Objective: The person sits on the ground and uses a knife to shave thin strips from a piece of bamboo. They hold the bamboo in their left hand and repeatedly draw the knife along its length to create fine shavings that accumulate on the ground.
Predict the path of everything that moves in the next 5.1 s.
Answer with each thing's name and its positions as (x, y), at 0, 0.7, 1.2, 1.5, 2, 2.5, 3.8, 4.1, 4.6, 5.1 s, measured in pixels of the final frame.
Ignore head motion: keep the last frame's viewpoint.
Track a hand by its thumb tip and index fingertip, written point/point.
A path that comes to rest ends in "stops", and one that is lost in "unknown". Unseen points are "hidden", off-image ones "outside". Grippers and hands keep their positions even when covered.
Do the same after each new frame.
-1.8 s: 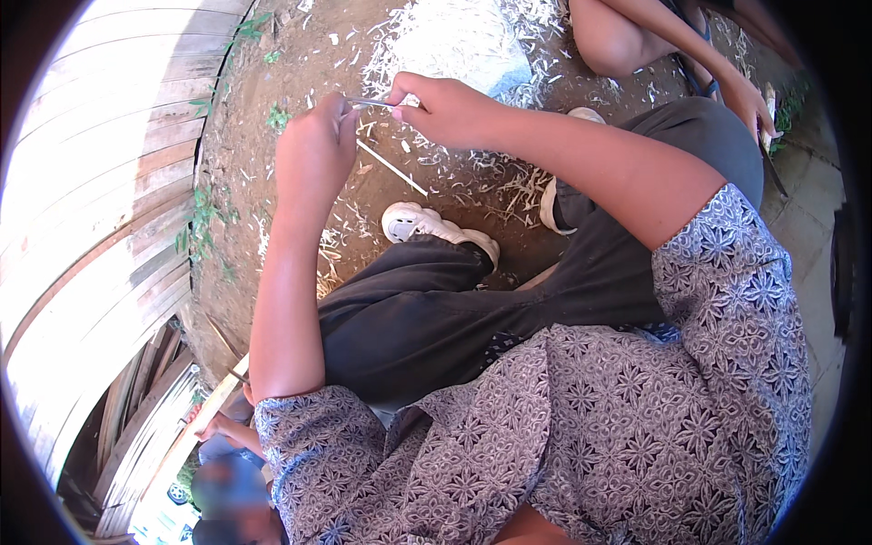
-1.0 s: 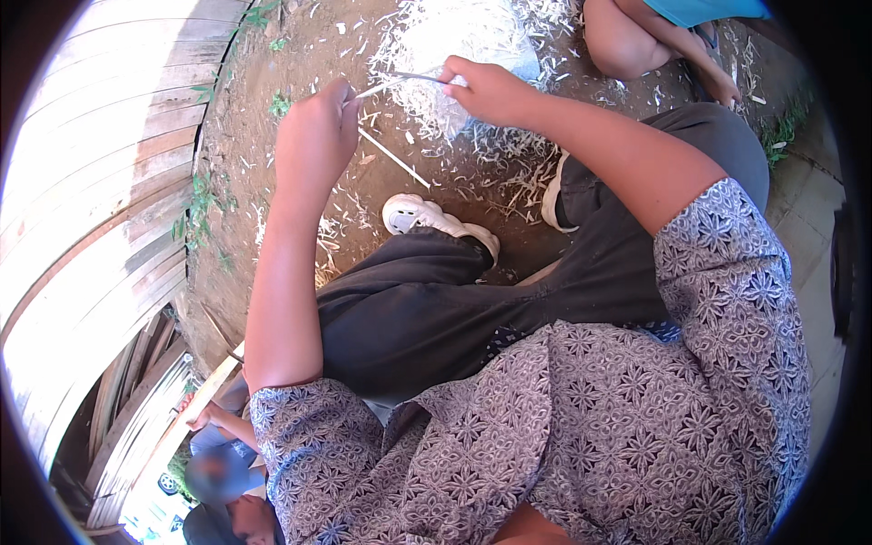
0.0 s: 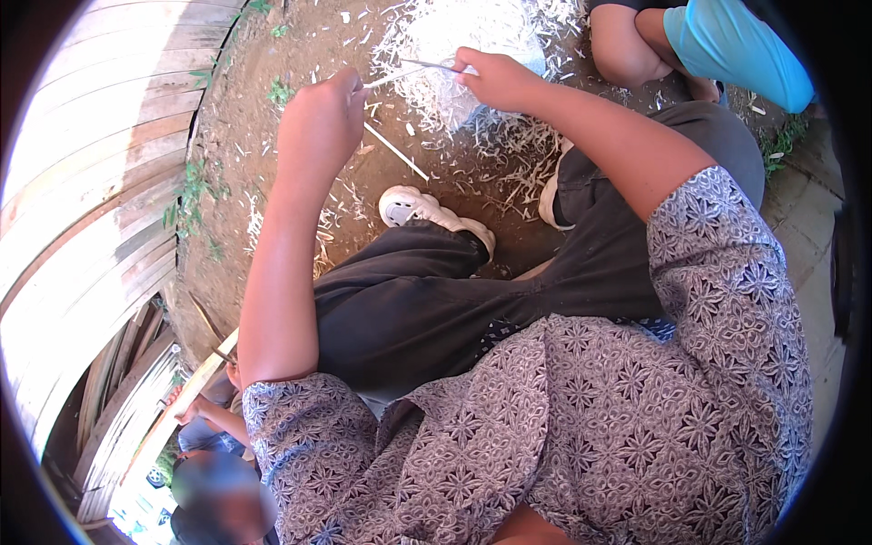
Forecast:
curved knife with wooden handle: (452, 69) (420, 74) (411, 74) (455, 67) (445, 66) (436, 65) (468, 57) (471, 47) (455, 65) (462, 72)
thin pale bamboo strip: (395, 76) (393, 78) (389, 78) (397, 75) (399, 74) (396, 74) (401, 73) (395, 69) (365, 79) (356, 88)
left hand: (364, 93)/(352, 96) (364, 94)/(351, 95) (367, 93)/(354, 95) (364, 92)/(351, 94) (365, 91)/(351, 95) (364, 87)/(350, 92) (355, 91)/(347, 90) (331, 78)/(332, 71) (299, 84)/(296, 78) (298, 96)/(304, 87)
right hand: (454, 79)/(456, 74) (433, 82)/(433, 75) (413, 84)/(414, 78) (457, 77)/(459, 72) (443, 75)/(444, 69) (441, 72)/(446, 70) (471, 67)/(477, 60) (452, 59)/(459, 57) (440, 84)/(440, 82) (448, 99)/(456, 95)

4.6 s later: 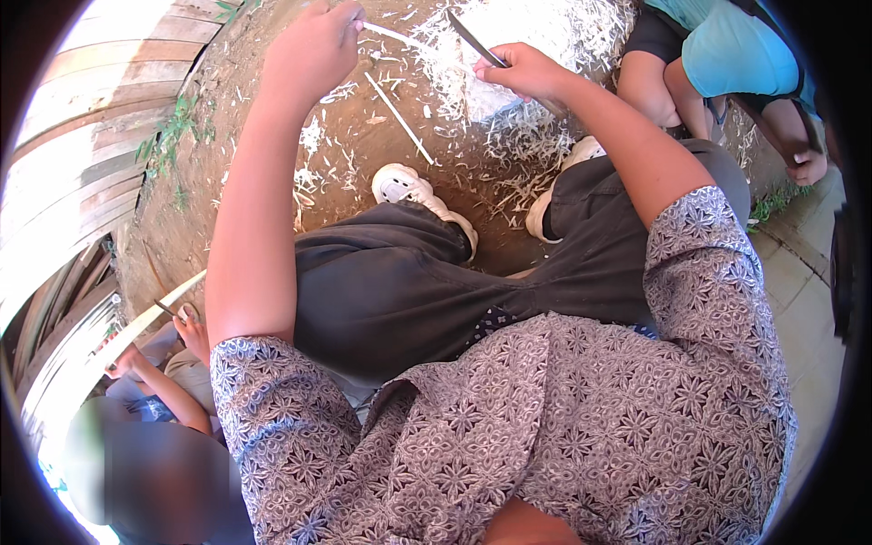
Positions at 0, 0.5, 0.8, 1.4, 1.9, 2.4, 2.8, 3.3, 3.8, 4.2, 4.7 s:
curved knife with wooden handle: (497, 61) (505, 69) (517, 73) (515, 67) (532, 67) (529, 68) (529, 70) (506, 69) (522, 61) (518, 61) (498, 69)
thin pale bamboo strip: (416, 44) (404, 49) (431, 55) outside (525, 6) (513, 5) (513, 8) (473, 20) (477, 45) (473, 50) (466, 49)
left hand: (357, 22)/(353, 18) (348, 36)/(354, 31) (362, 36)/(369, 33) outside (124, 275)/outside (144, 256)/(212, 26) (145, 226)/(199, 24) (438, 26)/outside (436, 23)/(424, 18) (440, 34)/(425, 29) (432, 38)/(417, 36)
right hand: (478, 73)/(477, 73) (484, 89)/(490, 88) (499, 90)/(503, 91) (497, 79)/(499, 77) (517, 71)/(522, 74) (512, 76)/(517, 79) (514, 78)/(519, 80) (494, 85)/(499, 84) (515, 83)/(510, 64) (512, 65)/(506, 52) (501, 73)/(498, 66)

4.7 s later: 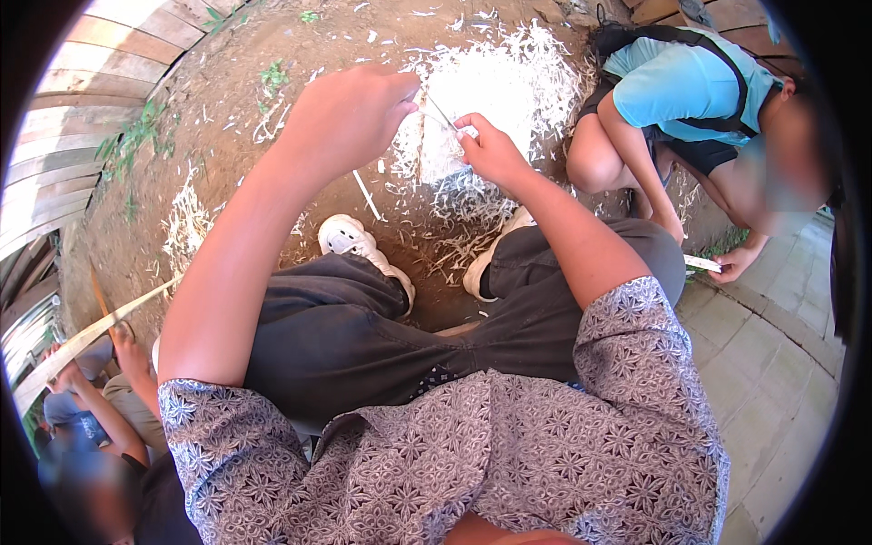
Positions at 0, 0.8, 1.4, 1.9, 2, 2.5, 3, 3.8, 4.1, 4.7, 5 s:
curved knife with wooden handle: (458, 134) (466, 133) (445, 121) (465, 122) (447, 119) (475, 140) (447, 126) (437, 112) (452, 115) (471, 140) (436, 117)
thin pale bamboo strip: (436, 120) (421, 115) (410, 114) (422, 117) (420, 113) (417, 116) (418, 112) (415, 104) (418, 108) (427, 116) (418, 106)
left hand: (407, 105)/(393, 100) (387, 87)/(375, 81) (383, 91)/(377, 83) (381, 88)/(381, 84) (391, 87)/(391, 82) (379, 84)/(394, 71) (393, 90)/(413, 60) (389, 86)/(376, 82) (388, 88)/(374, 82) stops
right hand: (460, 138)/(458, 130) (463, 138)/(466, 138) (447, 130)/(449, 130) (463, 126)/(465, 125) (447, 124)/(449, 122) (472, 142)/(476, 139) (446, 133)/(451, 137) (438, 121)/(443, 124) (450, 124)/(457, 127) (467, 143)/(473, 146) (436, 122)/(439, 128)

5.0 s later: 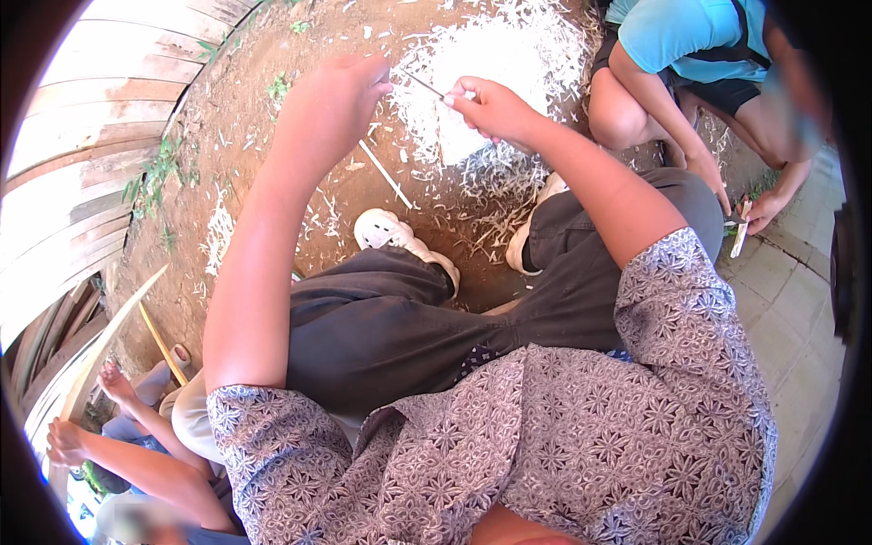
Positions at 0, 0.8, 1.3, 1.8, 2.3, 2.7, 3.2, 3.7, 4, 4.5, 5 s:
curved knife with wooden handle: (446, 98) (462, 92) (499, 125) (466, 119) (477, 132) (456, 124) (455, 126) (452, 120) (483, 132) (481, 126) (487, 130)
thin pale bamboo strip: (420, 91) (421, 95) (458, 116) (454, 105) (447, 89) (433, 92) (444, 102) (443, 97) (460, 96) (461, 98) (454, 100)
left hand: (384, 84)/(371, 81) (385, 85)/(374, 81) (429, 95)/(416, 87) (422, 87)/(418, 82) (404, 71)/(388, 71) (402, 82)/(384, 86) (423, 91)/(403, 93) (425, 87)/(399, 95) (436, 91)/(409, 94) (438, 89)/(415, 91) (431, 89)/(410, 101)
right hand: (446, 102)/(451, 108) (461, 102)/(461, 99) (492, 136)/(493, 116) (465, 132)/(459, 97) (473, 142)/(473, 116) (452, 133)/(454, 119) (441, 129)/(442, 115) (439, 121)/(440, 108) (470, 131)/(475, 123) (472, 131)/(476, 125) (481, 139)/(489, 134)

